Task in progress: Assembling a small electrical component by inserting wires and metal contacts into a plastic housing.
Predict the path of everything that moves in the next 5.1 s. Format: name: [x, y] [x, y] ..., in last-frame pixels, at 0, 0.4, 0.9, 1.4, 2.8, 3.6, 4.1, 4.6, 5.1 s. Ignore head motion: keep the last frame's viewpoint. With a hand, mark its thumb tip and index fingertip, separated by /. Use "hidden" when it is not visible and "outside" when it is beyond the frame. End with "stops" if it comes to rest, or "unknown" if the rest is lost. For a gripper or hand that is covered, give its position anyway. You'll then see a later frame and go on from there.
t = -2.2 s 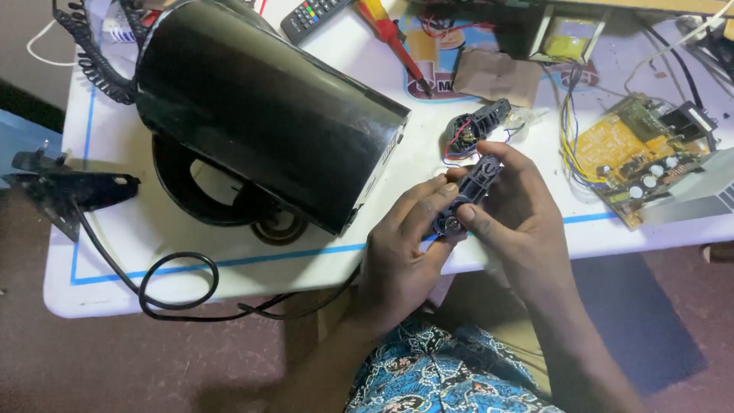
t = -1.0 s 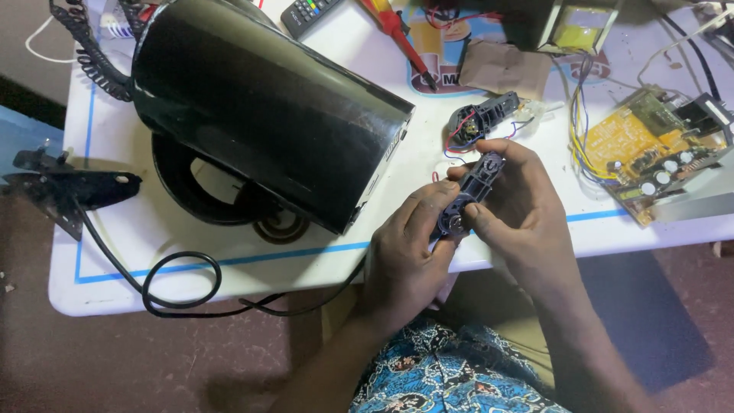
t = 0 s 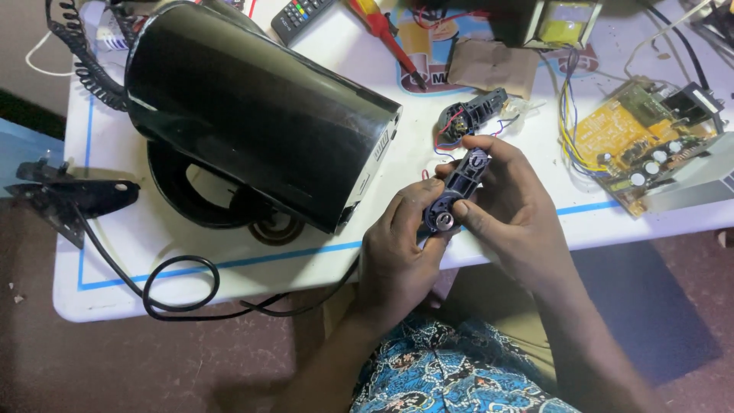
black plastic switch housing: [455, 192] [443, 189] [440, 190] [433, 189] [428, 196] [428, 189] [447, 176] [442, 186] [428, 178]
round black plastic cover: [440, 218] [438, 208] [440, 214] [438, 219] [433, 223] [425, 216] [445, 199] [450, 211] [437, 201]
small round metal knob: [444, 220] [443, 209] hidden hidden hidden [441, 213] [470, 201] [460, 205] hidden
left hand: [437, 230]/[440, 187] [441, 225]/[428, 187] [432, 234]/[431, 189] [427, 228]/[433, 188] [427, 227]/[435, 199] [431, 223]/[431, 187] [444, 220]/[419, 164] [441, 222]/[425, 182] [425, 182]/[429, 144]
right hand: [455, 206]/[463, 144] [468, 219]/[484, 188] [446, 239]/[444, 219] [451, 225]/[448, 212] [448, 230]/[446, 209] [444, 231]/[436, 203] [479, 219]/[478, 226] [468, 234]/[467, 222] [453, 229]/[453, 203]

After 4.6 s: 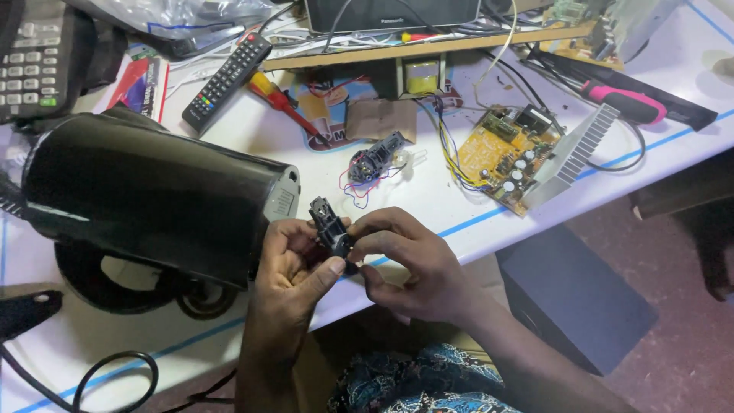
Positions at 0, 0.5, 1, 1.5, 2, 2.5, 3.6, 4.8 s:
black plastic switch housing: [333, 233] [324, 228] [313, 229] [292, 232] [322, 212] [323, 211] [312, 218] [317, 219]
round black plastic cover: [344, 252] [345, 244] [342, 244] [344, 239] [346, 234] [348, 229] [335, 234] [342, 234]
small round metal knob: [350, 245] hidden hidden hidden hidden hidden [398, 195] hidden
left hand: [339, 264]/[320, 232] [324, 231]/[326, 197] [316, 232]/[327, 218] [300, 237]/[304, 221] [339, 213]/[334, 187] [330, 207]/[328, 183] [304, 208]/[319, 187] [302, 207]/[319, 182]
right hand: [365, 269]/[356, 259] [351, 268]/[344, 245] [340, 263]/[339, 253] [328, 264]/[330, 242] [342, 236]/[352, 224] [370, 239]/[363, 237] [391, 197]/[386, 192] [325, 257]/[319, 215]

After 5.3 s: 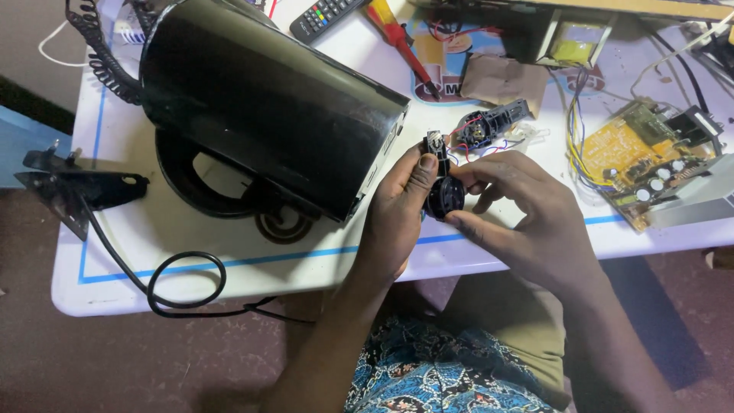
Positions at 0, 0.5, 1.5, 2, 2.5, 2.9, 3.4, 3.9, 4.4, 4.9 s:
black plastic switch housing: [440, 178] [434, 180] [431, 181] [429, 176] [431, 175] [496, 177] [436, 159] [422, 169] [417, 176] [422, 181]
round black plastic cover: [447, 196] [492, 179] [484, 163] stops
small metal contact: hidden hidden hidden [467, 201] [459, 209] [460, 207] [460, 205] [453, 181] hidden hidden
left hand: [432, 157]/[449, 140] [420, 155]/[445, 145] [416, 158]/[444, 144] [421, 160]/[444, 164] [444, 190]/[436, 136] [471, 199]/[497, 139] [452, 180]/[439, 117] [438, 178]/[428, 132] [400, 157]/[427, 135] [409, 161]/[435, 144]
right hand: [447, 222]/[451, 175] [497, 200]/[496, 162] [444, 230]/[442, 214] [479, 203]/[476, 198] [469, 211]/[455, 208] [460, 208]/[478, 219] [477, 225]/[445, 191] [499, 218]/[455, 181] [456, 198]/[447, 180] [483, 188]/[475, 176]

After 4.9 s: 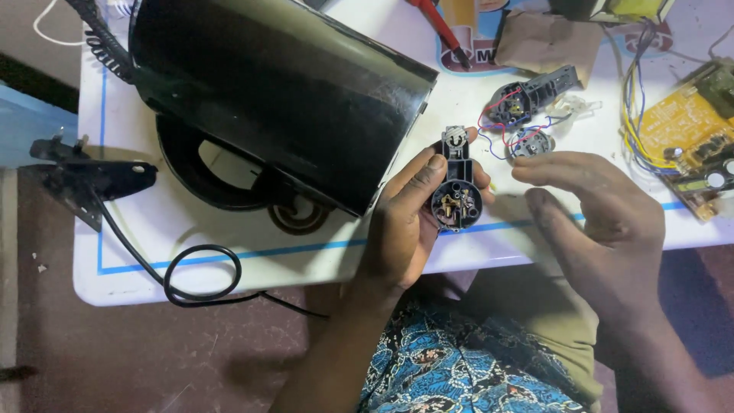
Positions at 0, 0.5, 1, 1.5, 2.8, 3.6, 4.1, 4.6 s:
black plastic switch housing: [456, 182] [469, 184] [475, 186] [484, 194] [489, 205] [493, 201] [488, 178] [495, 185]
left hand: [441, 161]/[472, 137] [457, 165]/[485, 135] [463, 171]/[494, 152] [476, 188]/[491, 149] [496, 223]/[509, 170] [492, 198]/[496, 154] [505, 226]/[478, 145] [493, 211]/[481, 141]
right hand: [531, 192]/[522, 177] [493, 202]/[486, 187] [502, 209]/[496, 199] [508, 220]/[512, 211] [510, 229]/[519, 221] [506, 231]/[510, 224] [506, 214]/[514, 210] [534, 212]/[526, 199]

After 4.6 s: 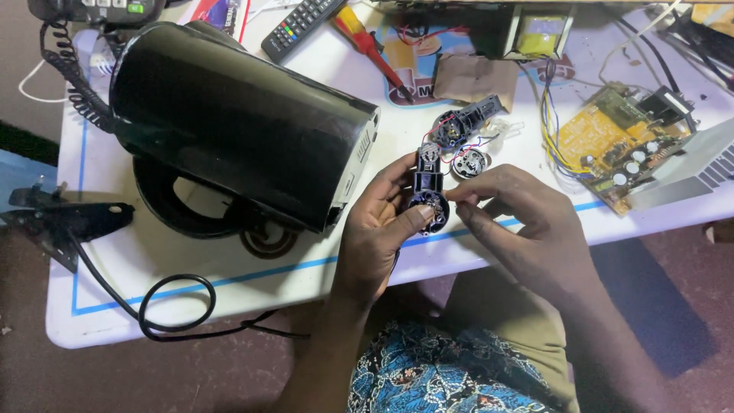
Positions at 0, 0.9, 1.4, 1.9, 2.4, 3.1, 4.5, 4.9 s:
black plastic switch housing: [429, 190] [426, 182] stops
left hand: [428, 211]/[416, 156] [433, 223]/[412, 157] [424, 215]/[408, 155] [425, 215]/[405, 155] [434, 219]/[409, 157] [434, 218]/[408, 156] [412, 210]/[405, 155] [411, 206]/[409, 154]
right hand: [460, 208]/[451, 198] [451, 202]/[449, 185] [447, 209]/[435, 185] [450, 204]/[444, 187] [445, 193]/[442, 186] [444, 196]/[443, 195] [454, 193]/[451, 176] [452, 194]/[457, 184]

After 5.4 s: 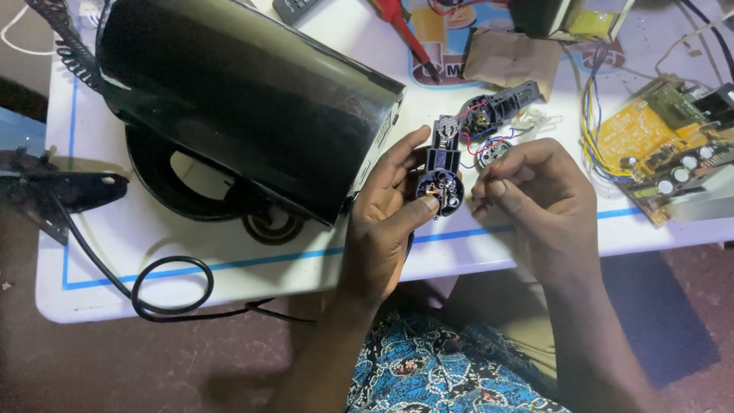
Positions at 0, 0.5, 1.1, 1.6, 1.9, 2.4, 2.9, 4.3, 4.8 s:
black plastic switch housing: [443, 169] [427, 134] [432, 140] [431, 140] [432, 144] [437, 145] [437, 147] [443, 161] [446, 161]
small metal contact: [483, 181] [481, 172] [475, 180] [461, 168] [461, 173] [462, 175] [463, 178] [465, 180] [470, 176]
left hand: [435, 202]/[425, 130] [437, 174]/[431, 122] [438, 192]/[462, 181] [456, 178]/[459, 172] [455, 180]/[453, 174] [449, 178]/[454, 170] [449, 179]/[454, 175] [449, 206]/[427, 142] [445, 204]/[432, 144]
right hand: [491, 186]/[500, 175] [490, 180]/[490, 165] [483, 189]/[483, 174] [471, 170]/[466, 160] [473, 176]/[468, 162] [469, 181]/[471, 170] [473, 182]/[472, 171] [471, 188]/[476, 176] [473, 184]/[485, 174]

